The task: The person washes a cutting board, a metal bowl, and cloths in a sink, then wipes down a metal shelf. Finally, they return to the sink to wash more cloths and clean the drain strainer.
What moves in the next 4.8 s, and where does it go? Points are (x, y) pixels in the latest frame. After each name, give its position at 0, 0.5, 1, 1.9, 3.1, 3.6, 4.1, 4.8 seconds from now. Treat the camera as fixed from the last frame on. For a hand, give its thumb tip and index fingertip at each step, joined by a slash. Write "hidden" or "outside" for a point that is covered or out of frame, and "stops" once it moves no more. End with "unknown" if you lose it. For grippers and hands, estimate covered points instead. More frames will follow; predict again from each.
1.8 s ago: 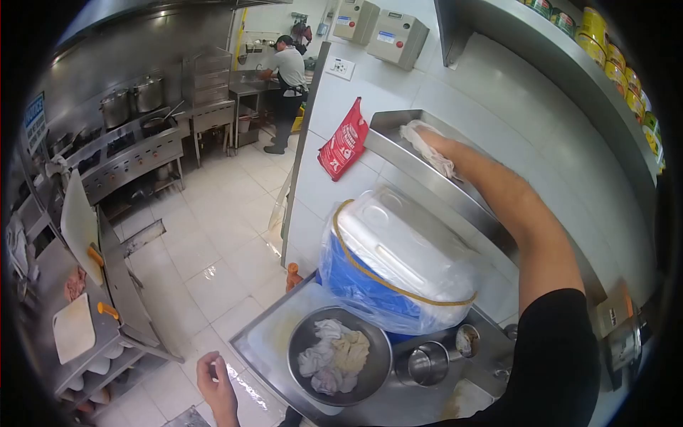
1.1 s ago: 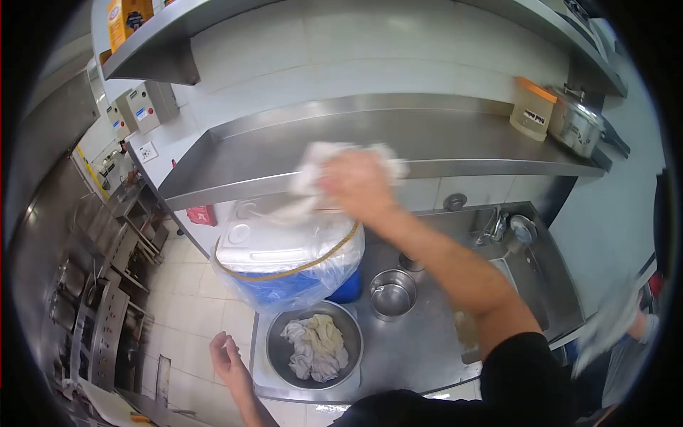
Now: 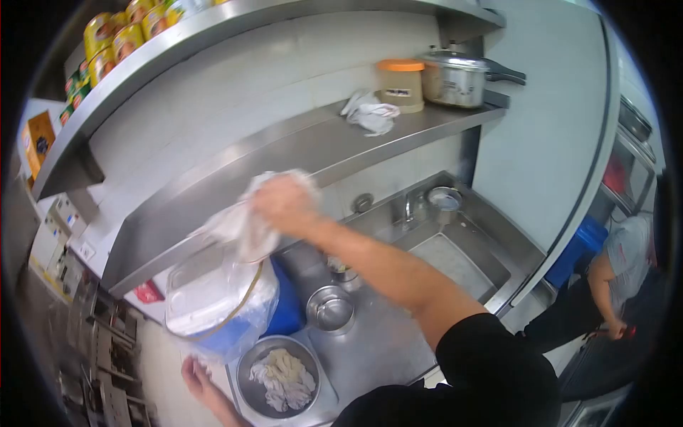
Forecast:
stained off-white cloth: (256, 216) (374, 84) (346, 133) (142, 276) (376, 308) (430, 345) (366, 356) (398, 309)
white cloth: (369, 112) (369, 112) (376, 143) hidden hidden hidden hidden hidden
left hand: (194, 364)/(191, 359) (215, 386)/(214, 382) (237, 391)/(233, 393) (198, 382)/(202, 379) (262, 370)/(262, 366) (325, 353)/(324, 350) (344, 323)/(337, 312) (340, 323)/(336, 322)
right hand: (259, 211)/(259, 205) (360, 58)/(369, 56) (353, 139)/(350, 133) (119, 292)/(109, 283) (380, 314)/(383, 291) (439, 351)/(431, 339) (359, 373)/(353, 366) (386, 320)/(381, 307)

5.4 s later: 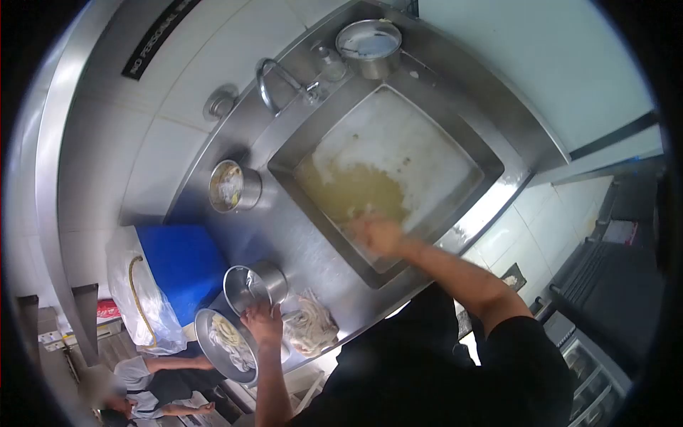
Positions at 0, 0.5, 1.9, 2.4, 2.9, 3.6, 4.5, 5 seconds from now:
round metal drain strainer: (221, 102) (221, 102) (217, 93) (259, 194) (307, 235) (310, 230) (313, 227) (315, 226)
left hand: (279, 310)/(267, 300) (328, 215)/(298, 196) (212, 105)/(222, 87) (242, 202)/(243, 188) (292, 237)/(299, 237) (303, 238)/(290, 240) (308, 231)/(293, 233) (310, 233)/(294, 234)
right hand: (363, 243)/(355, 231) (393, 188)/(397, 185) (393, 191)/(398, 189) (390, 184)/(395, 183) (391, 180)/(397, 177) (225, 200)/(231, 191) (378, 172)/(376, 165) (394, 190)/(397, 183)

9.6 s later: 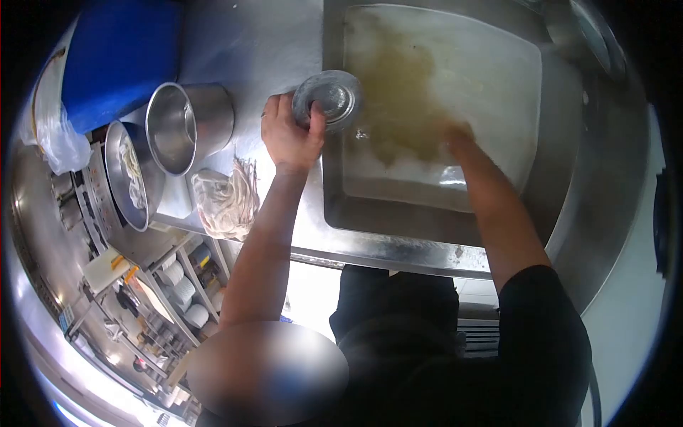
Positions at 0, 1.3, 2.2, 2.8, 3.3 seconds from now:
round metal drain strainer: (328, 101) (393, 95) hidden hidden hidden
left hand: (318, 106)/(300, 96) (322, 108)/(298, 97) (300, 114)/(284, 105) (303, 116)/(284, 103) (304, 107)/(290, 97)
right hand: (437, 130)/(448, 125) (397, 87)/(400, 88) (445, 115)/(455, 108) (432, 114)/(440, 104) (420, 116)/(427, 103)

